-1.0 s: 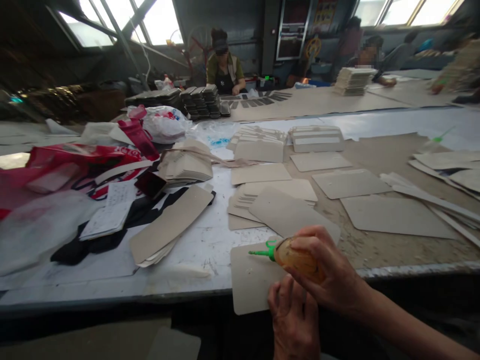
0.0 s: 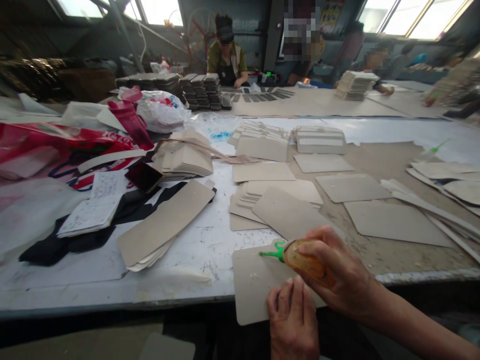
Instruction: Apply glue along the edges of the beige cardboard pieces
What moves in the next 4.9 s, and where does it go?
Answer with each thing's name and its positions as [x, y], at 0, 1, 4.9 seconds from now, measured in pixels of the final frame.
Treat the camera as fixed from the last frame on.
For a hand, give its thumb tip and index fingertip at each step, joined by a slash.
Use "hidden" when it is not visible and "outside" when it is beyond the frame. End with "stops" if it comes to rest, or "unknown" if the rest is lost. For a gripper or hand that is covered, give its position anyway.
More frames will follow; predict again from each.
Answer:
glue bottle with green nozzle: [306, 259] [386, 260] [409, 226]
beige cardboard piece with tab: [269, 280] [283, 275] [258, 128]
left hand: [305, 305]/[311, 292] [296, 299]/[307, 287] [263, 193]/[260, 194]
right hand: [304, 262]/[299, 255] [381, 262]/[376, 252] [406, 219]/[391, 219]

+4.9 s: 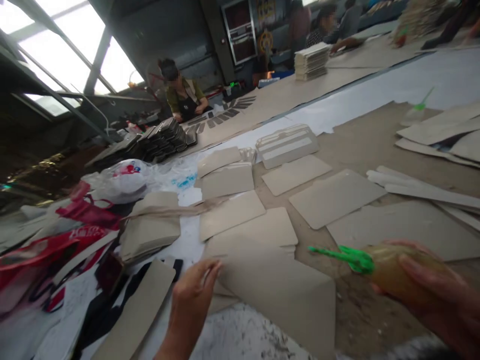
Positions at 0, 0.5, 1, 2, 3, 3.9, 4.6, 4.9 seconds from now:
glue bottle with green nozzle: [405, 272] [412, 349] outside outside outside outside outside outside
beige cardboard piece with tab: [276, 290] [280, 289] [286, 305] [261, 334] [262, 333] outside stops
left hand: [217, 264]/[218, 263] [246, 270]/[229, 247] [240, 320]/[224, 293] outside outside outside outside outside
right hand: [394, 267]/[382, 254] [405, 348]/[394, 301] outside/[409, 324] outside outside outside outside outside

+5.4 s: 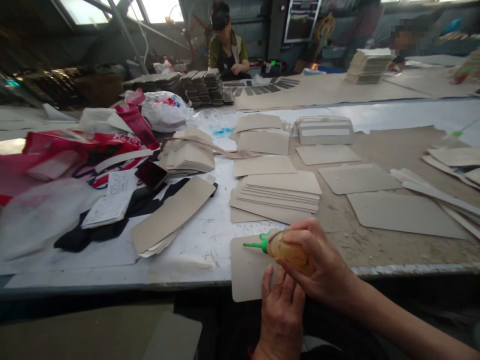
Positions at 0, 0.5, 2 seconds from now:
glue bottle with green nozzle: [290, 250] [280, 249] [380, 246]
beige cardboard piece with tab: [263, 266] [259, 266] [280, 264]
right hand: [285, 253]/[283, 244] [278, 251]/[272, 246] [371, 250]/[368, 240]

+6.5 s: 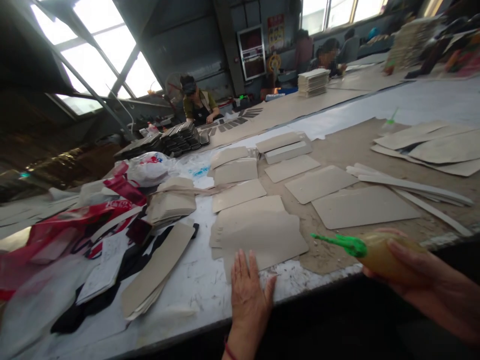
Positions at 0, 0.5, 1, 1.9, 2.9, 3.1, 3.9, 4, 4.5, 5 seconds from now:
glue bottle with green nozzle: [391, 259] [319, 262] [275, 274] [263, 286] [277, 285] [271, 288] [334, 272] [330, 272] [322, 266] [327, 272]
beige cardboard piece with tab: [265, 243] [268, 271] [262, 270] [259, 272] [260, 271] [259, 271] [256, 277] stops
left hand: [266, 276]/[251, 252] [277, 317]/[268, 291] [272, 319]/[271, 296] [267, 319]/[270, 299] [259, 327]/[270, 304] [261, 327]/[271, 306] [276, 310]/[275, 290] [275, 309]/[275, 289] [272, 311]/[275, 290] [268, 314]/[276, 292]
right hand: [387, 242]/[373, 242] [308, 263]/[319, 246] [272, 277]/[272, 263] [263, 289]/[255, 282] [274, 289]/[271, 277] [268, 293]/[265, 283] [326, 276]/[331, 260] [323, 276]/[325, 261] [317, 268]/[316, 257] [323, 275]/[321, 267]

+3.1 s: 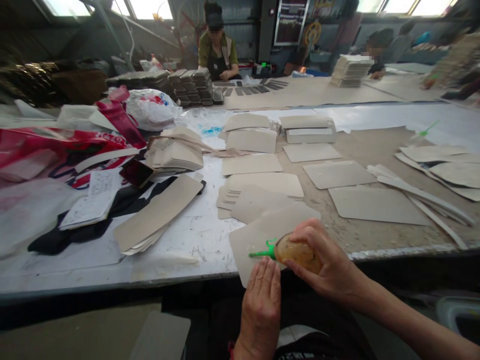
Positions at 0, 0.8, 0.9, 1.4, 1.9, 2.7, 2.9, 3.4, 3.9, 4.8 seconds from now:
glue bottle with green nozzle: [297, 252] [367, 250] [361, 250] [353, 244] [361, 249] [270, 243] [263, 243] [281, 241] [312, 239] [360, 238]
beige cardboard piece with tab: [271, 237] [264, 242] [264, 242] [263, 242] [264, 244] [253, 263] [252, 262] [258, 261] [266, 260] [270, 257]
left hand: [269, 284]/[280, 269] [279, 273]/[285, 256] [279, 273]/[285, 255] [274, 273]/[283, 256] [271, 275]/[284, 259] [287, 288]/[290, 273] [285, 287]/[290, 272] [282, 288]/[288, 272] [282, 288]/[288, 270] [278, 287]/[288, 269]
right hand: [291, 256]/[293, 246] [356, 253]/[366, 240] [350, 252]/[359, 240] [344, 244]/[351, 234] [353, 252]/[358, 243] [265, 245]/[265, 237] [257, 246]/[257, 239] [278, 242]/[275, 237] [309, 241]/[306, 236] [353, 239]/[358, 232]

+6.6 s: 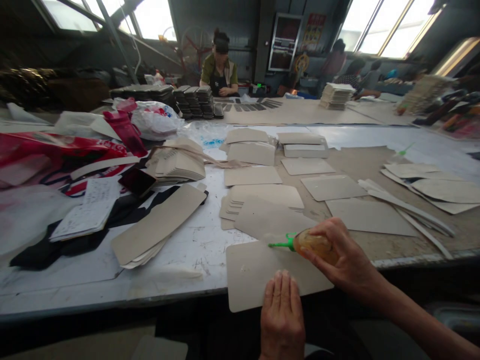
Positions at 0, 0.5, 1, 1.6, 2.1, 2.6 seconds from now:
glue bottle with green nozzle: [315, 246] [348, 244] [381, 242] [334, 226] [316, 233] [312, 237]
beige cardboard piece with tab: [275, 273] [262, 242] [217, 225] [266, 272] [269, 271] [269, 274]
left hand: [288, 299]/[293, 281] [262, 253]/[270, 240] [202, 225]/[190, 217] [249, 263]/[234, 249] [260, 245]/[237, 234] [254, 240]/[234, 235]

